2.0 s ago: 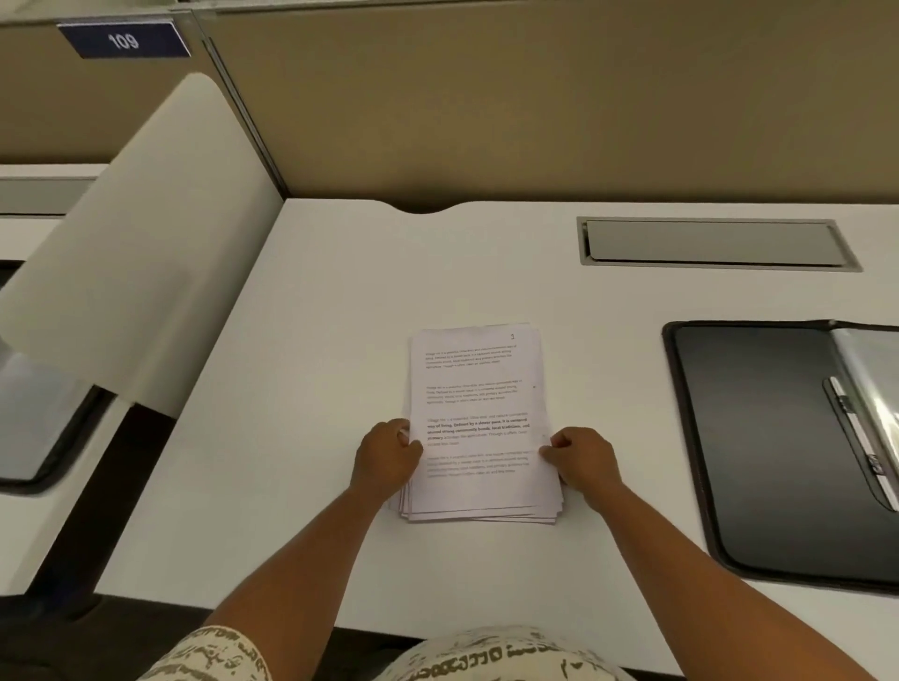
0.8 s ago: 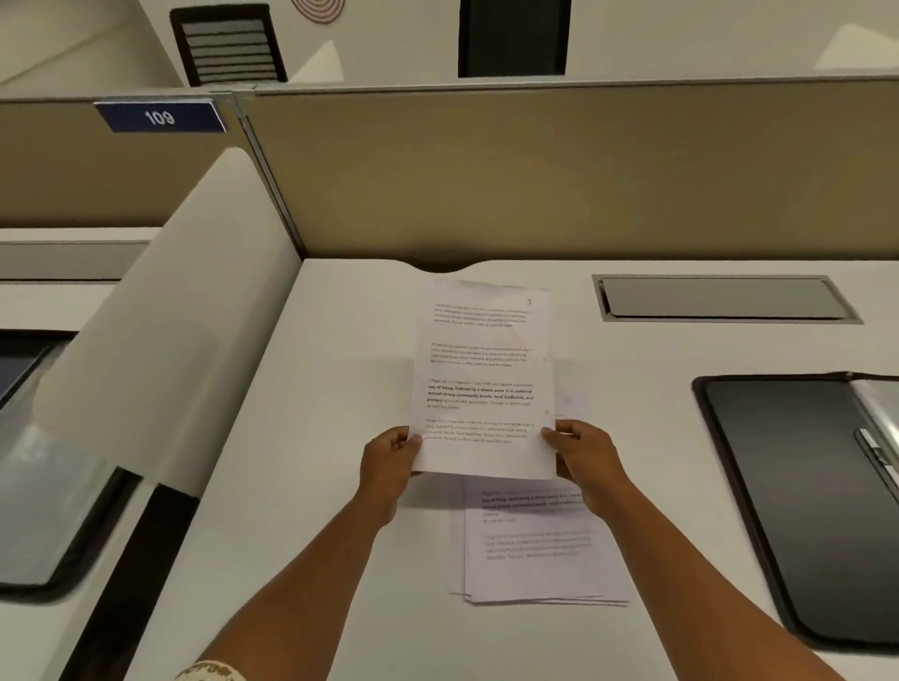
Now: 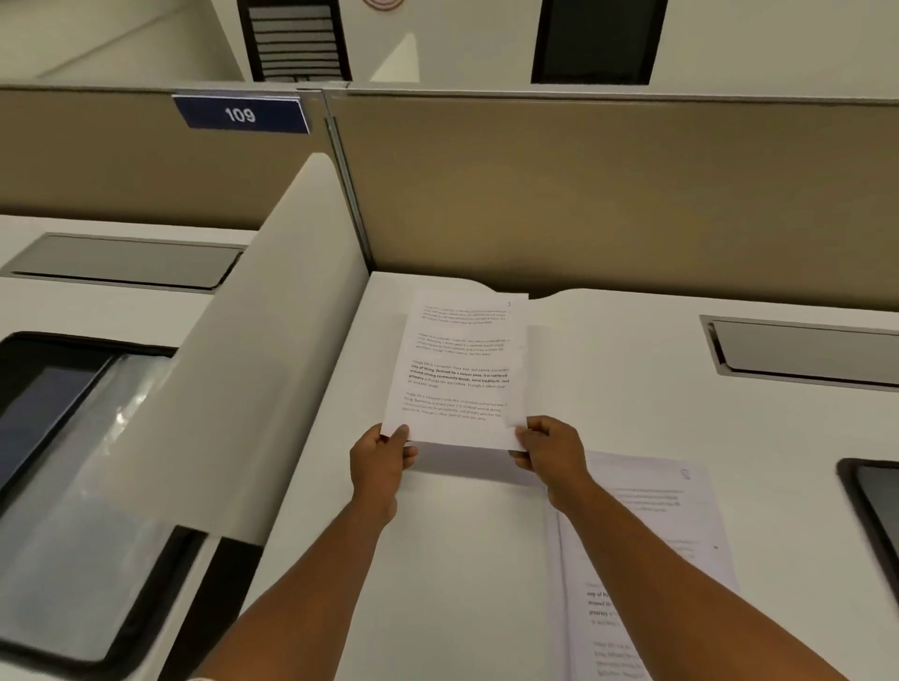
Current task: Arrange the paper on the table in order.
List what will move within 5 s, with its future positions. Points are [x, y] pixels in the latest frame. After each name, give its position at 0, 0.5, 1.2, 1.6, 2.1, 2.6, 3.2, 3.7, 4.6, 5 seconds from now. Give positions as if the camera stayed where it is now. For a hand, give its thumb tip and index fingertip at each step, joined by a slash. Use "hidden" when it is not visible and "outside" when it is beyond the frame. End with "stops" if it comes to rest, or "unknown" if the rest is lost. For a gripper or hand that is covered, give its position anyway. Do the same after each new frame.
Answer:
printed paper sheet: [459, 368] [409, 347] stops
stack of printed papers: [646, 562] [646, 562] [646, 562] [646, 562] [646, 562] [668, 605] [677, 606] [682, 607] [702, 648] [694, 658]
left hand: [405, 430]/[407, 431] [352, 388]/[352, 393] [394, 419]/[385, 403] [457, 457]/[460, 442] [578, 527]/[570, 503] [592, 516]/[563, 472] [554, 494]/[548, 465] [574, 496]/[561, 464] [591, 529]/[563, 482] [597, 512]/[588, 491]
right hand: [524, 433]/[517, 431] [463, 395]/[453, 391] [483, 402]/[480, 396] [617, 459]/[611, 449] [706, 556]/[726, 539] [727, 558]/[733, 567] [747, 568]/[747, 574] [732, 567]/[731, 559] [749, 599]/[746, 592] [746, 593]/[739, 588]

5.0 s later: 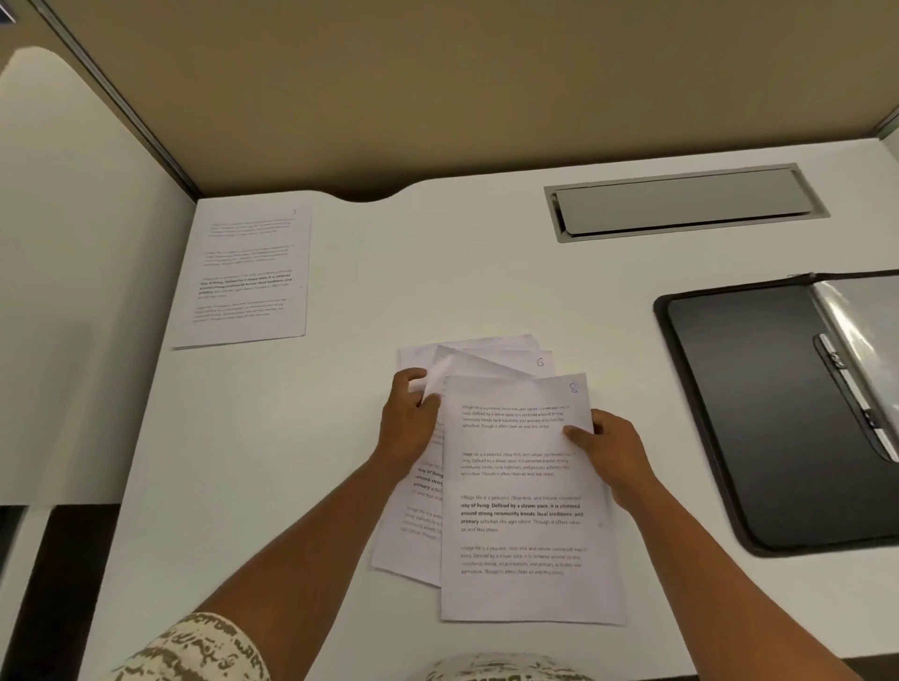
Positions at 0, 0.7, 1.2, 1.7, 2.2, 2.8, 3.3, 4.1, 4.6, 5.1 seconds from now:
printed paper sheet: hidden hidden hidden hidden hidden hidden hidden hidden [488, 370] [432, 388]
stack of printed papers: [517, 489] [529, 504] [528, 502] [533, 507] [538, 512] [530, 510] [538, 507] [539, 506] [548, 516] [544, 510]
left hand: [437, 393]/[429, 376] [422, 411]/[420, 385] [426, 396]/[416, 370] [421, 394]/[404, 358] [427, 389]/[430, 377] [435, 408]/[438, 379] [402, 382]/[410, 362] [441, 398]/[455, 382] [422, 394]/[405, 351] [415, 365]/[415, 366]
right hand: [568, 428]/[563, 425] [571, 428]/[568, 428] [576, 420]/[569, 416] [589, 422]/[579, 413] [595, 425]/[581, 404] [561, 413]/[555, 392] [573, 410]/[561, 392] [564, 403]/[566, 387] [575, 414]/[564, 407] [591, 415]/[581, 395]

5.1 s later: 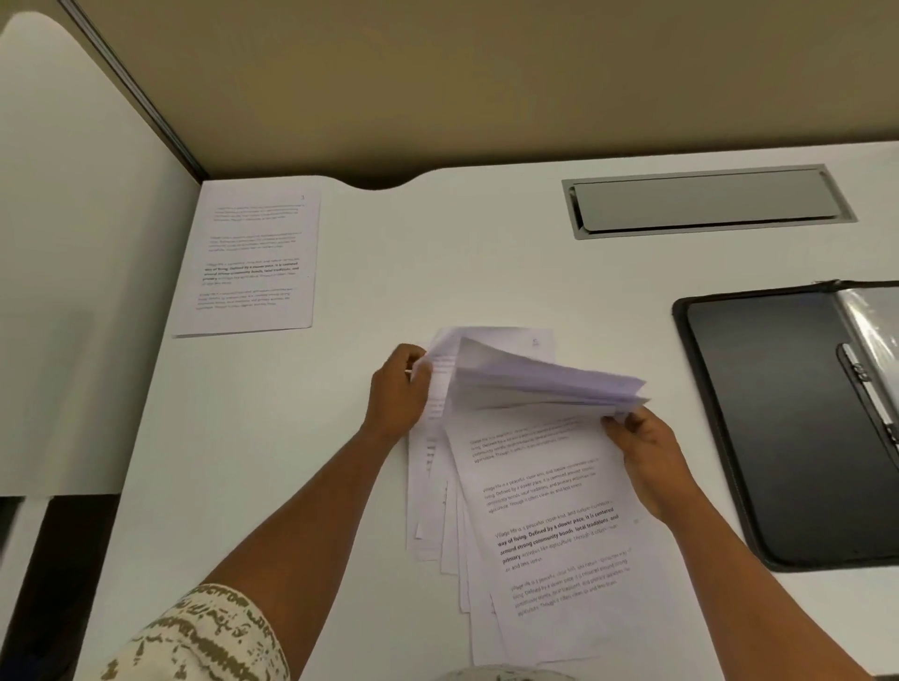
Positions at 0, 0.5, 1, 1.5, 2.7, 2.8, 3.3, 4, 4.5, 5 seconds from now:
printed paper sheet: [442, 386] [394, 396] [344, 387] [395, 395] [370, 245] [369, 246] [368, 244] [388, 250] stops
stack of printed papers: [551, 513] [566, 487] [569, 475] [536, 465] stops
left hand: [425, 363]/[425, 363] [318, 343]/[310, 334] [248, 369]/[233, 360] [301, 343]/[289, 331] [362, 297]/[362, 279] [367, 301]/[362, 280] [371, 301]/[366, 281] [437, 342]/[431, 318] [498, 424]/[494, 398] [502, 454]/[491, 424]
right hand: [607, 421]/[596, 400] [627, 405]/[621, 396] [622, 394]/[637, 376] [469, 351]/[464, 360] [432, 259]/[433, 270] [430, 254]/[428, 258] [441, 255]/[447, 245] [476, 286]/[475, 274] [602, 393]/[597, 379] [612, 446]/[628, 426]

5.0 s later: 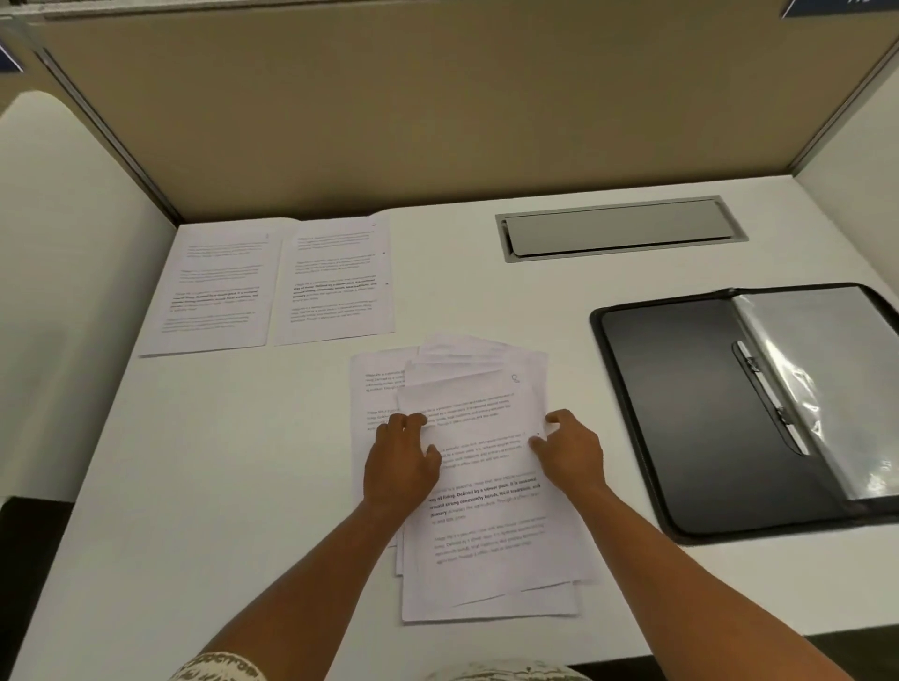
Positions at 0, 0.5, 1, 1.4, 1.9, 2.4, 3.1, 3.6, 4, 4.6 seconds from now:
printed paper sheet: hidden [416, 514] [416, 514] [417, 513] [399, 507] [313, 378] [341, 386] [402, 380] [438, 305] [449, 261]
stack of printed papers: [485, 484] [504, 494] [527, 531] [530, 535] [502, 486] [501, 440] [482, 462] stops
left hand: [432, 447]/[423, 421] [387, 441]/[393, 414] [426, 419]/[400, 381] [397, 397]/[406, 381] [389, 429]/[389, 434] [227, 360]/[234, 361] [253, 372]/[259, 374] [335, 329]/[340, 330] [377, 318]/[379, 326] [398, 282]/[403, 279]
right hand: [532, 436]/[549, 419] [568, 462]/[550, 458] [586, 486]/[570, 475] [585, 482]/[569, 474] [562, 465]/[550, 449] [557, 413]/[550, 399] [561, 400]/[567, 382] [470, 366]/[472, 363] [498, 320]/[493, 322] [501, 271]/[502, 269]

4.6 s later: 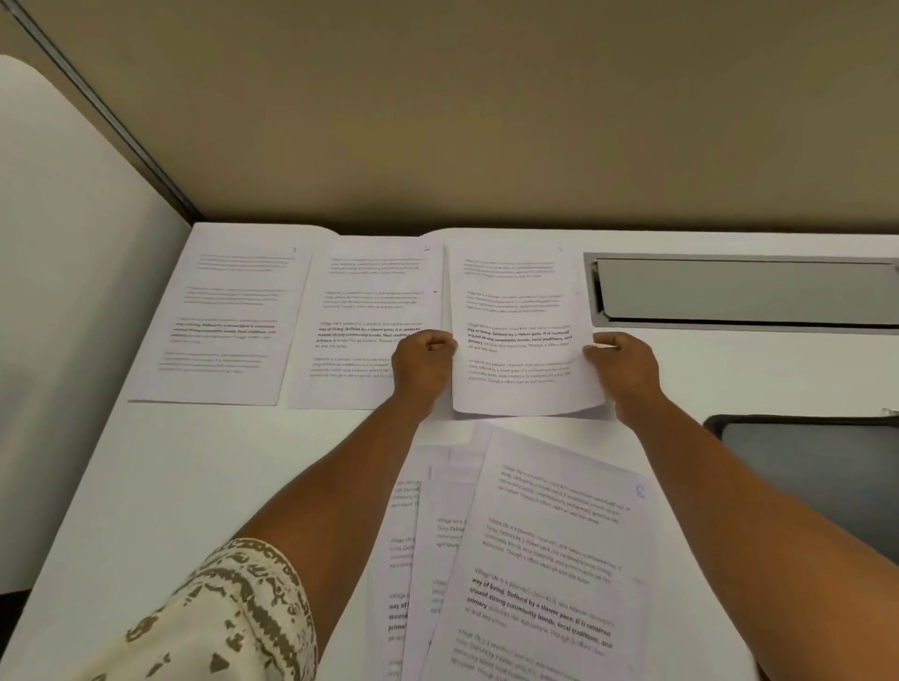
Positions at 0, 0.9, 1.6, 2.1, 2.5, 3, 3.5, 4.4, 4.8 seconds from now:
printed paper sheet: [521, 326] [521, 359] stops
stack of printed papers: [534, 576] [534, 576] [534, 576] [556, 638] outside [554, 642] [553, 661] [551, 665] [555, 659]
left hand: [451, 344]/[458, 343] [481, 402]/[474, 383] [435, 535]/[416, 520] [431, 551]/[411, 517] [427, 537]/[432, 536] [442, 570]/[455, 561] [420, 534]/[439, 536] [464, 540]/[478, 532] [439, 499]/[445, 505]
right hand: [589, 346]/[589, 339] [607, 413]/[609, 393] [614, 612]/[652, 593] [651, 664]/[642, 655] outside/[638, 680] [634, 634]/[646, 592] [632, 637]/[621, 598] [624, 621]/[629, 576] [642, 609]/[653, 570]

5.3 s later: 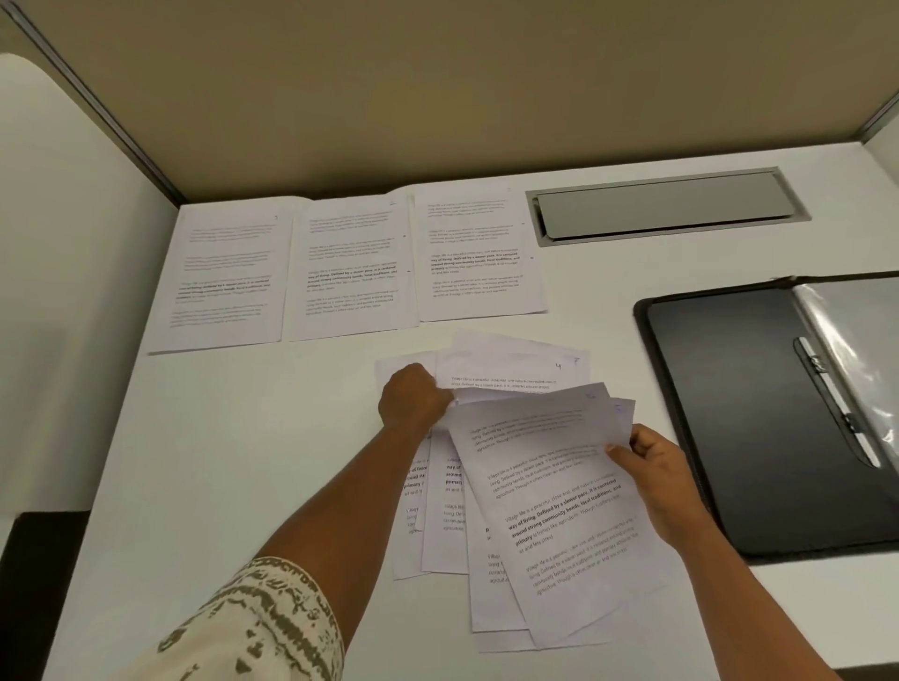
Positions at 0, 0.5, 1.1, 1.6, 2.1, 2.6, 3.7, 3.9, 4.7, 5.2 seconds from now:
printed paper sheet: [457, 421] [442, 435] [332, 442] [377, 501] [430, 454] [577, 275] [616, 223] [614, 225] [602, 233] [602, 233]
stack of printed papers: [558, 508] [556, 470] [538, 443] [525, 457] stops
left hand: [449, 394]/[433, 388] [390, 357]/[392, 359] [227, 367]/[236, 365] [268, 403]/[285, 408] [317, 364]/[345, 384] [505, 329]/[506, 331] [579, 281]/[563, 264] [576, 282]/[562, 268] [519, 357]/[511, 346] [466, 429]/[450, 415]
right hand: [608, 448]/[601, 438] [614, 436]/[607, 424] [610, 424]/[608, 396] [500, 427]/[498, 418] [520, 457]/[511, 449] [629, 338]/[623, 335] [674, 257]/[662, 258] [673, 260]/[664, 253] [614, 381]/[610, 360] [595, 445]/[616, 428]

